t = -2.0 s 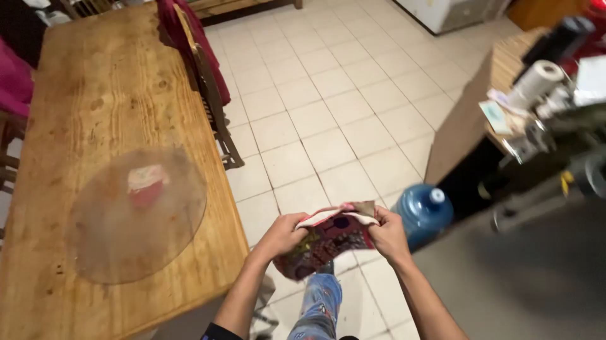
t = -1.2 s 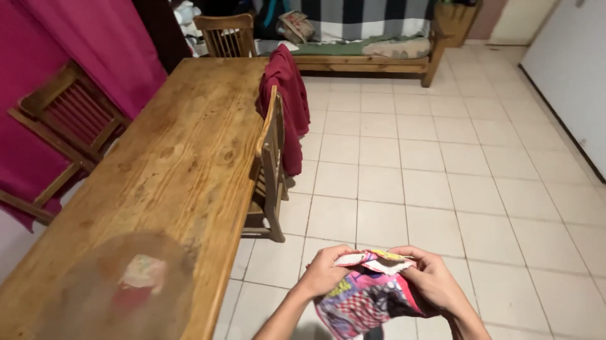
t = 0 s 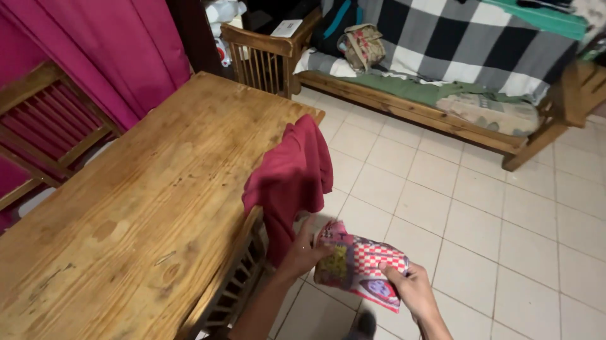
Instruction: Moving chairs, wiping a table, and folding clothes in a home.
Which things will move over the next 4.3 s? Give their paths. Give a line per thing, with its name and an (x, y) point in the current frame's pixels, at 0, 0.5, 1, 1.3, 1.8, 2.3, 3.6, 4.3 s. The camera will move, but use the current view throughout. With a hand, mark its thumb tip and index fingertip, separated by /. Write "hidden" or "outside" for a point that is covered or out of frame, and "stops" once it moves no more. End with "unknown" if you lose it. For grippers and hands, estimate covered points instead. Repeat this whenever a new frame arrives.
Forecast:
colorful patterned cloth: (360, 267) (371, 152) (350, 80) (321, 63) (294, 58) (281, 72) (204, 77) (221, 88)
left hand: (332, 249)/(317, 215) (350, 152)/(345, 131) (335, 83)/(326, 68) (304, 74)/(292, 60) (280, 72)/(274, 73) (279, 86)/(272, 85) (258, 110)/(251, 124) (278, 126)/(274, 137)
right hand: (383, 265)/(379, 269) (390, 151)/(392, 144) (366, 80)/(363, 79) (334, 59)/(330, 58) (302, 51)/(293, 47) (278, 60)/(277, 66) (218, 86)/(205, 84) (229, 97)/(212, 91)

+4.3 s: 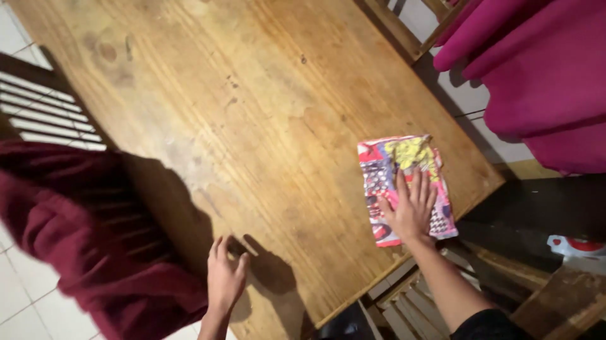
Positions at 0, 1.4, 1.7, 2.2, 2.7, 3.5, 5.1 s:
colorful patterned cloth: (405, 189) (464, 156) (464, 133) (333, 145) (254, 308) (428, 119) hidden
left hand: (245, 255)/(228, 236) (242, 271)/(225, 252) (240, 256)/(220, 240) (224, 244)/(203, 228) (231, 277)/(220, 258) (240, 249)/(206, 228) (217, 335)/(209, 315)
right hand: (380, 196)/(401, 169) (485, 160)/(489, 156) (478, 128)/(479, 124) (320, 149)/(320, 132) (251, 279)/(246, 263) (417, 114)/(435, 103) unknown

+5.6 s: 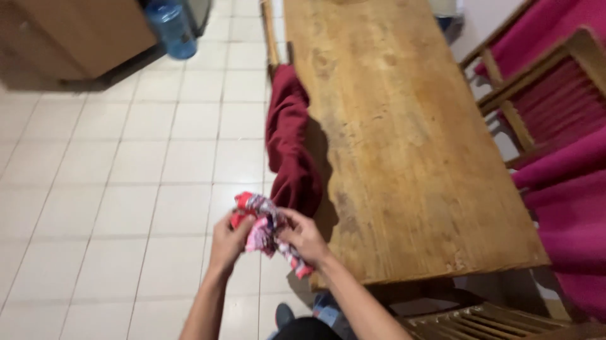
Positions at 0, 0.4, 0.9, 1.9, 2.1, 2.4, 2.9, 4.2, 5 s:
colorful patterned cloth: (267, 229) (188, 236) (157, 261) (373, 236) (387, 223) (388, 190) (376, 185) stops
left hand: (252, 216)/(254, 213) (172, 231)/(178, 226) (130, 260)/(139, 252) (356, 217)/(362, 203) (381, 206)/(386, 200) (387, 190)/(389, 173) (398, 238)/(401, 219) (504, 229)/(494, 221) (518, 227)/(504, 220)
right hand: (282, 225)/(277, 210) (221, 182)/(205, 172) (210, 261)/(210, 255) (402, 249)/(399, 231) (424, 233)/(424, 218) (465, 223)/(489, 210) (499, 267)/(505, 256) outside (600, 196)/(595, 192)

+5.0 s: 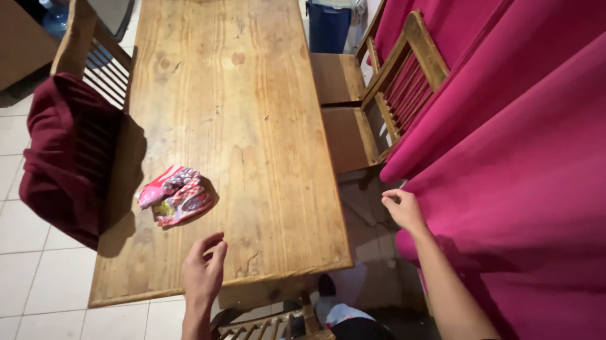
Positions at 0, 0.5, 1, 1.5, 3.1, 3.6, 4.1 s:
left hand: (221, 243)/(219, 235) (224, 242)/(221, 235) (248, 241)/(239, 237) (270, 268)/(254, 285) unknown
right hand: (382, 198)/(382, 194) (368, 183)/(369, 178) (350, 159)/(350, 156) (329, 200)/(336, 196) (324, 185)/(331, 183) (323, 184)/(331, 183) (322, 177)/(328, 180)

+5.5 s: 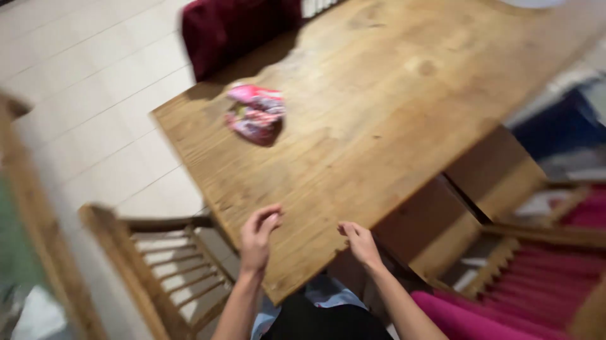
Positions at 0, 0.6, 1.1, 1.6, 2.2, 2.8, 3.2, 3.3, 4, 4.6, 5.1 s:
wooden chair with slatted back: (478, 260) (476, 257) (474, 255) (468, 268) (439, 306) (422, 322) (421, 325) (420, 329) (422, 307) (383, 291) (374, 288)
left hand: (272, 217)/(277, 209) (291, 217)/(291, 213) (323, 220)/(322, 215) (355, 235)/(355, 231) (334, 252)/(335, 250) (335, 247)/(336, 247) (344, 253)/(345, 252) (353, 258)/(355, 256) (407, 246)/(405, 239) (401, 209)/(384, 201) (397, 202)/(379, 206)
right hand: (348, 225)/(341, 226) outside (574, 315)/(590, 315) outside outside outside outside outside (514, 311)/(518, 333) (466, 287)/(467, 299) (460, 276)/(453, 284)

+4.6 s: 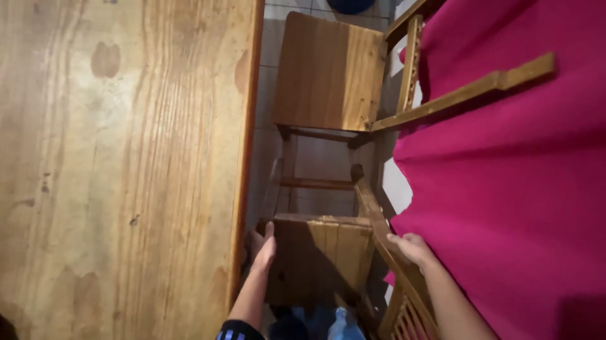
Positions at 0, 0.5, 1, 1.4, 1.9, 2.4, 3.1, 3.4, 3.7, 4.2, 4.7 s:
wooden chair with slatted back: (346, 257) (338, 248) (333, 249) (336, 251) (342, 249) (355, 264) (377, 310) outside outside outside outside
left hand: (272, 223)/(255, 223) (272, 203)/(263, 217) (274, 205)/(263, 214) (277, 210)/(262, 215) (279, 204)/(266, 216) (287, 225)/(273, 230) (279, 290)/(268, 278) outside/(247, 339) outside outside outside
right hand: (389, 237)/(401, 239) (380, 220)/(382, 226) (373, 217)/(375, 228) (379, 226)/(381, 238) (395, 237)/(390, 247) (418, 272)/(411, 279) (466, 337)/(472, 325) outside outside outside outside

